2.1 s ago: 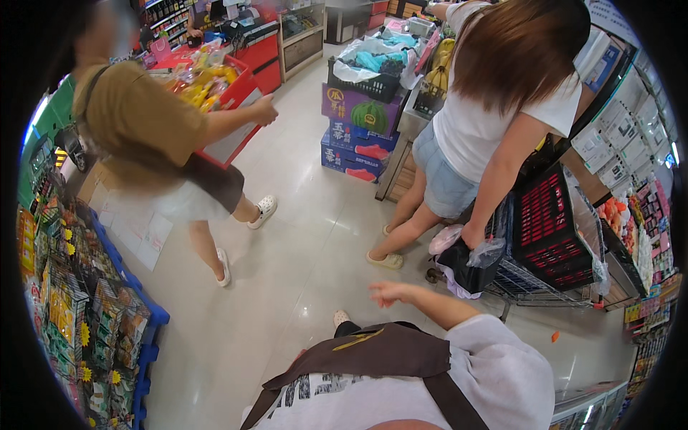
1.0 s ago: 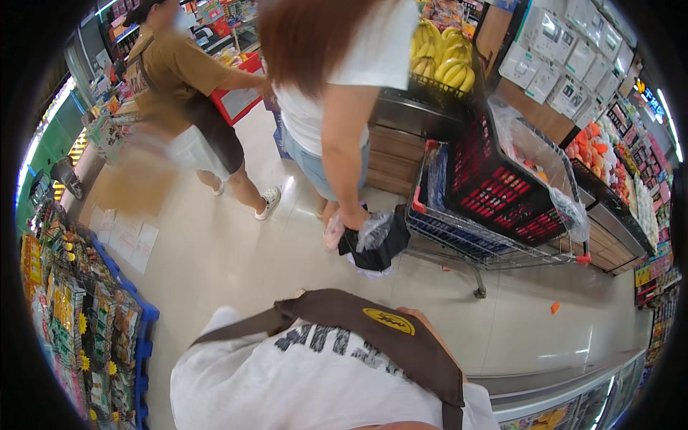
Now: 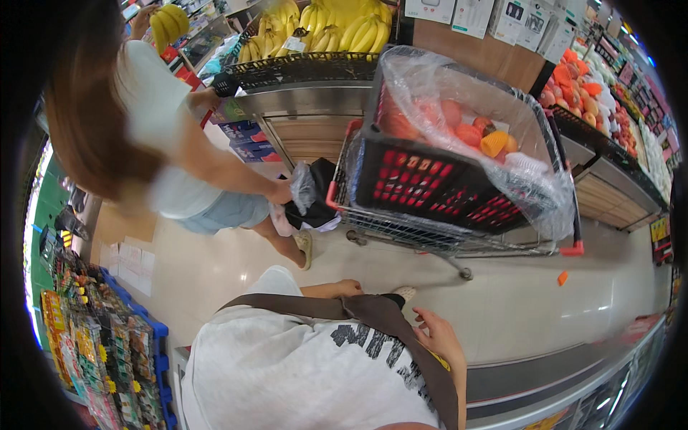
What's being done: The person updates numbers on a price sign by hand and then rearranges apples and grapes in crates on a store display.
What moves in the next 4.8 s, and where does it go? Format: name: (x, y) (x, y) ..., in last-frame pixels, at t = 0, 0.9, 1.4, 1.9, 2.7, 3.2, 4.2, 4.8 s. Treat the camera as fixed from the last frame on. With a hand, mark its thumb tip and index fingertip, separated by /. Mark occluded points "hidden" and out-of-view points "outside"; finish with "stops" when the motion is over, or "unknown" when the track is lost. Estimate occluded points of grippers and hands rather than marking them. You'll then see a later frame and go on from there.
left hand: (364, 294)/(358, 292) (365, 339)/(363, 341) (319, 326)/(318, 329) (282, 289)/(285, 290) (252, 180)/(254, 183) (241, 153)/(243, 158) (217, 125)/(231, 133) (229, 133)/(232, 138)
right hand: (414, 330)/(416, 310) (438, 335)/(422, 327) (328, 317)/(313, 310) (256, 283)/(246, 276) (252, 141)/(248, 135) (234, 122)/(231, 119) (211, 82)/(219, 86) (220, 95)/(219, 93)

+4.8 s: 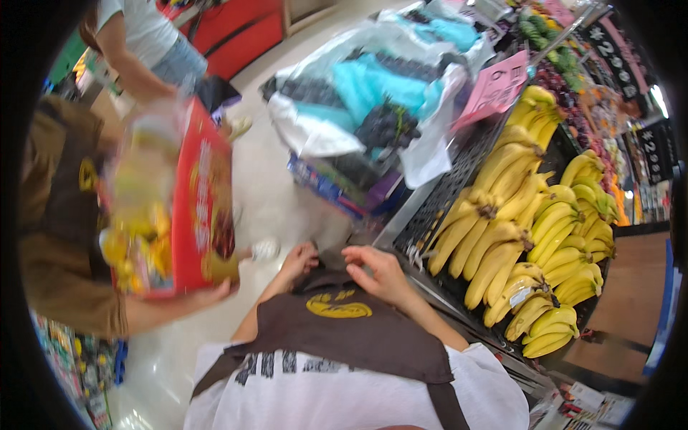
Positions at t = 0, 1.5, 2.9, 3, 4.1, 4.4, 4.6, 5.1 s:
left hand: (313, 250)/(312, 246) (269, 122)/(280, 128) (282, 42)/(279, 44) (288, 37)/(285, 40) (429, 22)/(427, 24) (449, 28)/(447, 30) (455, 31)/(453, 33) (466, 38)/(464, 41)
right hand: (352, 267)/(349, 253) (345, 201)/(340, 201) outside outside (412, 3)/(415, 4) (402, 3)/(395, 8) (406, 4)/(400, 10) (419, 8)/(412, 15)

